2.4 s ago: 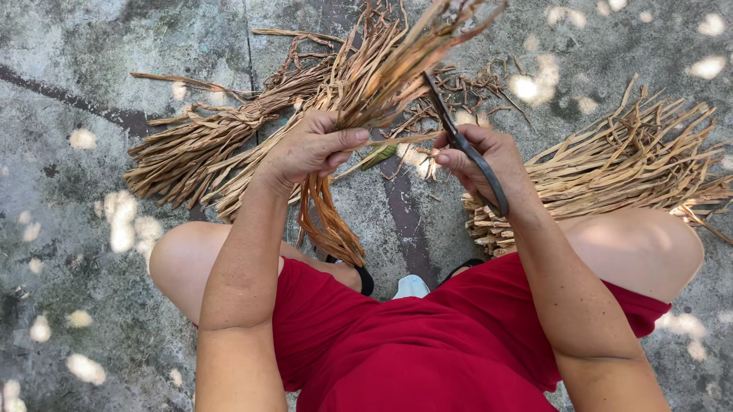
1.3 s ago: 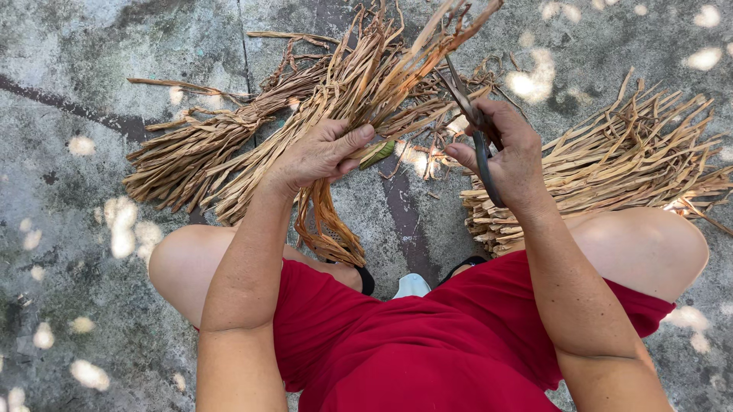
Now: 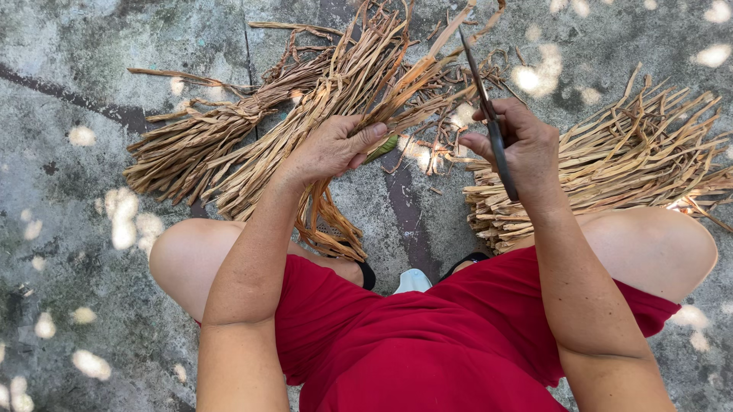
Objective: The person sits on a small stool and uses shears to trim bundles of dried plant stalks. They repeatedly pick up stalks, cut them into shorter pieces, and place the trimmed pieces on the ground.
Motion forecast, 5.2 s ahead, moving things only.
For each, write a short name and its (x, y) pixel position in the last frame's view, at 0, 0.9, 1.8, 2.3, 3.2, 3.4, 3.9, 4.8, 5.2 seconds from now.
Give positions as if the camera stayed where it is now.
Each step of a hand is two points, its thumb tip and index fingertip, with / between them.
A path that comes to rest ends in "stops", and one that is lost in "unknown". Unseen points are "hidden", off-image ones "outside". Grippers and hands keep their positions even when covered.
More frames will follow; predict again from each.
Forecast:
black metal shears: (490, 117) (471, 148) (436, 160) (418, 161) (473, 119) (479, 114) (482, 113) (497, 102) (508, 92)
handful of dried stalks: (369, 120) (376, 127) (373, 125) (378, 125) (330, 117) (331, 116) (330, 117) (344, 126) (343, 122)
left hand: (383, 128)/(369, 155) (403, 139)/(400, 131) (404, 149)/(404, 119) (398, 158)/(398, 124) (349, 128)/(365, 119) (348, 127)/(365, 120) (346, 128)/(361, 123) (360, 145)/(351, 162) (357, 142)/(371, 139)
right hand: (459, 141)/(476, 115) (449, 175)/(466, 141) (422, 193)/(435, 148) (405, 191)/(418, 153) (457, 112)/(449, 122) (462, 111)/(459, 121) (467, 110)/(463, 115) (480, 107)/(477, 105) (485, 100)/(486, 103)

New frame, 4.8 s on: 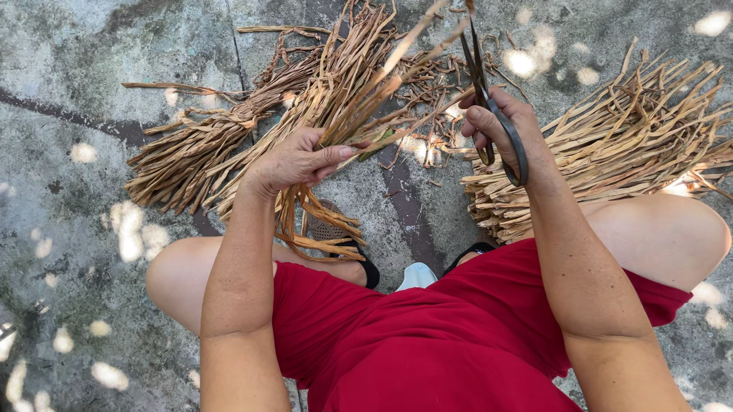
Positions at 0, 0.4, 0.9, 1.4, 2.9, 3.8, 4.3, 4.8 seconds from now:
black metal shears: (486, 103) (496, 93) (495, 86) (503, 90) outside hidden hidden (719, 161)
handful of dried stalks: (336, 132) (335, 128) (348, 141) (312, 96) (636, 153) hidden hidden hidden
left hand: (353, 150)/(345, 167) (349, 148)/(363, 144) (362, 161)/(349, 176) (336, 78)/(334, 96) (605, 182)/(611, 143) (557, 247)/(555, 192) (361, 164)/(344, 141) (317, 161)/(284, 126)
right hand: (469, 108)/(466, 106) (474, 101)/(476, 104) (477, 95)/(474, 91) (464, 102)/(477, 87) outside outside unknown

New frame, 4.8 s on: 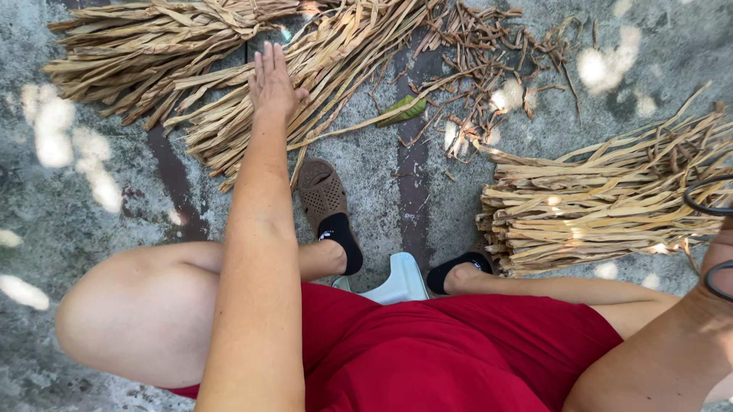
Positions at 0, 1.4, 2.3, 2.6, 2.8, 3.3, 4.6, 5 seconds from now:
black metal shears: (712, 229) (701, 166) (706, 167) (715, 176) (704, 175) (580, 134) (525, 145) (504, 170)
handful of dried stalks: hidden (262, 38) (322, 21) (371, 51) (348, 41) (403, 65) (391, 53) (374, 42)
left hand: (309, 93)/(275, 33) (279, 8)/outside (354, 36)/(343, 25) (373, 106)/(362, 89) (380, 63)/(373, 52) (395, 18)/outside (428, 59)/(416, 23) (412, 48)/(396, 11)
right hand: outside outside outside outside outside (533, 138)/(546, 121) (487, 149)/(498, 137) (476, 184)/(482, 171)

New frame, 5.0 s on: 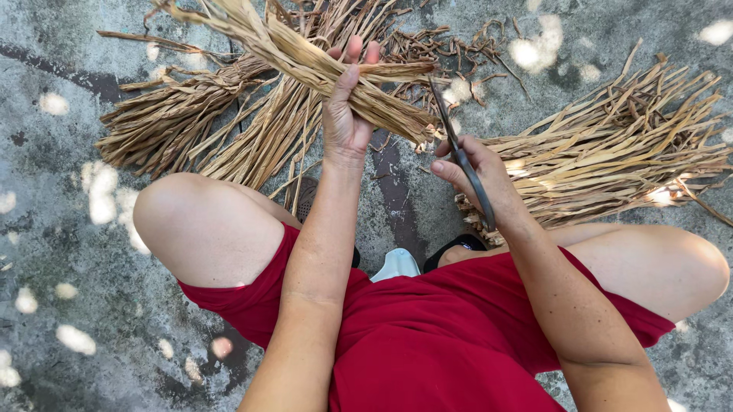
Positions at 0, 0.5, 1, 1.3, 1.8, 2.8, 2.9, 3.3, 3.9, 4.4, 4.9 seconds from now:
black metal shears: (456, 149) (455, 144) (470, 131) (467, 130) (446, 142) (444, 174) (466, 127) (449, 123) (475, 127) stops
handful of dried stalks: (326, 74) (326, 71) (357, 71) (354, 70) (380, 69) (300, 90) (314, 82) (355, 88) (340, 88) (362, 100) (369, 108)
left hand: (355, 72)/(338, 50) (365, 74)/(347, 51) (398, 84)/(387, 63) (388, 80)/(377, 60) (425, 103)/(424, 92) (294, 22)/(326, 49) (326, 39)/(350, 67) (389, 92)/(391, 98) (361, 86)/(362, 108) (380, 111)/(371, 128) (378, 121)/(368, 145)
right hand: (433, 164)/(441, 156) (435, 151)/(437, 153) (444, 137)/(452, 143) (444, 140)/(450, 148) (418, 164)/(449, 121) (414, 171)/(423, 151) (434, 141)/(444, 122) (426, 127)/(431, 115) (444, 152)/(457, 115) stops

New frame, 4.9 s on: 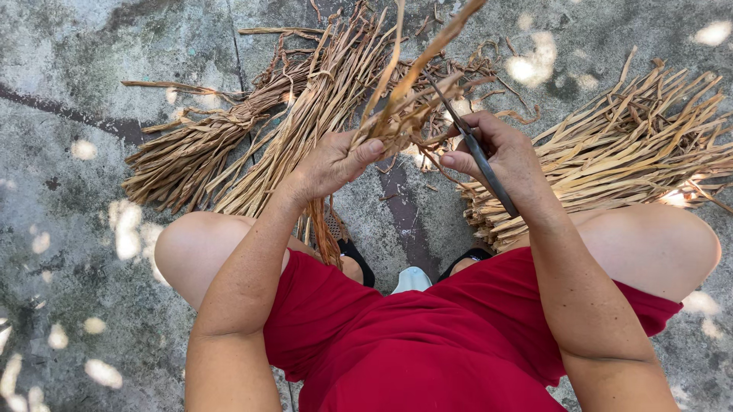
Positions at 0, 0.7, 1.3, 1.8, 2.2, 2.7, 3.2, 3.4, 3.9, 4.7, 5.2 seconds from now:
black metal shears: (470, 140) (466, 140) (473, 130) (525, 110) (467, 135) (483, 128) (441, 162) (437, 159) (463, 148) stops
handful of dried stalks: (369, 132) (341, 119) (356, 130) (332, 120) (334, 122) (313, 113) (315, 111) (311, 109) (298, 105) (303, 103) (307, 110)
left hand: (377, 143)/(370, 165) (347, 122)/(346, 149) (364, 137)/(353, 162) (337, 121)/(344, 145) (340, 128)/(342, 153) (311, 106)/(331, 128) (318, 104)/(332, 126) (311, 101)/(329, 119) (301, 96)/(315, 115) (312, 102)/(323, 120) (316, 113)/(330, 126)
right hand: (441, 163)/(453, 135) (457, 159)/(448, 149) (447, 147)/(453, 135) (496, 120)/(494, 115) (452, 145)/(448, 135) (455, 145)/(461, 135) (418, 181)/(430, 163) (417, 185)/(429, 164) (438, 166)/(446, 153) (435, 165)/(458, 134) (438, 164)/(459, 135)

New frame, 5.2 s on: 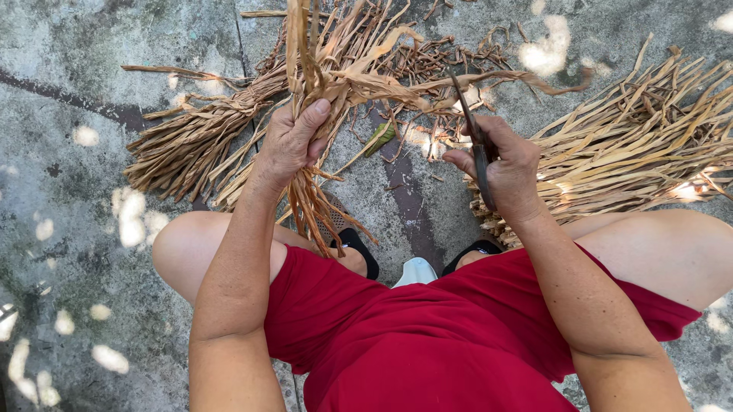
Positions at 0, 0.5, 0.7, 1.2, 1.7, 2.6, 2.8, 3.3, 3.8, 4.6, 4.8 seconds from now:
black metal shears: (476, 142) (480, 139) (475, 139) (478, 149) (498, 116) (453, 140) (440, 140) (478, 106) (411, 171) (529, 94) (538, 87)
handful of dried stalks: (312, 101) (306, 102) (310, 105) (279, 97) (278, 108) (278, 112) (279, 114) (276, 122) (285, 114) (322, 127) (341, 147)
left hand: (321, 104)/(334, 118) (316, 103)/(325, 120) (321, 108)/(330, 123) (281, 94)/(294, 112) (277, 107)/(295, 114) (279, 111)/(295, 127) (275, 118)/(294, 130) (276, 124)/(293, 141) (289, 111)/(309, 127) (331, 142)/(321, 164) (350, 162)/(342, 173)
right hand: (445, 158)/(468, 128) (447, 160)/(469, 131) (442, 163)/(469, 130) (454, 154)/(458, 137) (486, 118)/(479, 121) (444, 148)/(433, 153) (445, 141)/(422, 148) (486, 99)/(459, 113) (433, 157)/(392, 186) (520, 81)/(507, 93) (527, 98)/(516, 85)

